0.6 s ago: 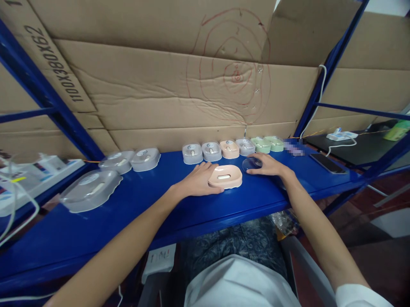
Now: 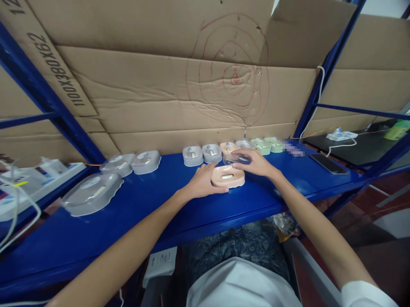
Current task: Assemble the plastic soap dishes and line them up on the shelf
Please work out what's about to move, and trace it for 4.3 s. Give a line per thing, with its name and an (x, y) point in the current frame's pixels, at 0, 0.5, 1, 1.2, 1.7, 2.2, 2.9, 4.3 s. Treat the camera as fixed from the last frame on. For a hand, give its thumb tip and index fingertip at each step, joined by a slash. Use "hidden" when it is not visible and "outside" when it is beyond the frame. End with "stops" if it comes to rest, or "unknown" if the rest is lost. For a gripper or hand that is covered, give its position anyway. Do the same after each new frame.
peach plastic soap dish: (228, 177) (225, 176) (225, 177) (225, 177) (226, 177) (225, 177) (228, 177) (176, 162)
clear plastic soap dish lid: (237, 158) (226, 169) (225, 171) (225, 172) (226, 170) (225, 171) (228, 171) (174, 156)
left hand: (229, 190)/(223, 166) (226, 186)/(221, 163) (226, 186)/(222, 166) (226, 186)/(222, 166) (226, 187)/(226, 164) (225, 189)/(224, 167) (225, 191)/(229, 167) (172, 166)/(173, 160)
right hand: (232, 165)/(229, 155) (220, 171)/(216, 164) (218, 174)/(215, 164) (218, 175)/(215, 165) (218, 173)/(215, 165) (220, 170)/(218, 166) (227, 154)/(223, 161) (233, 147)/(225, 161)

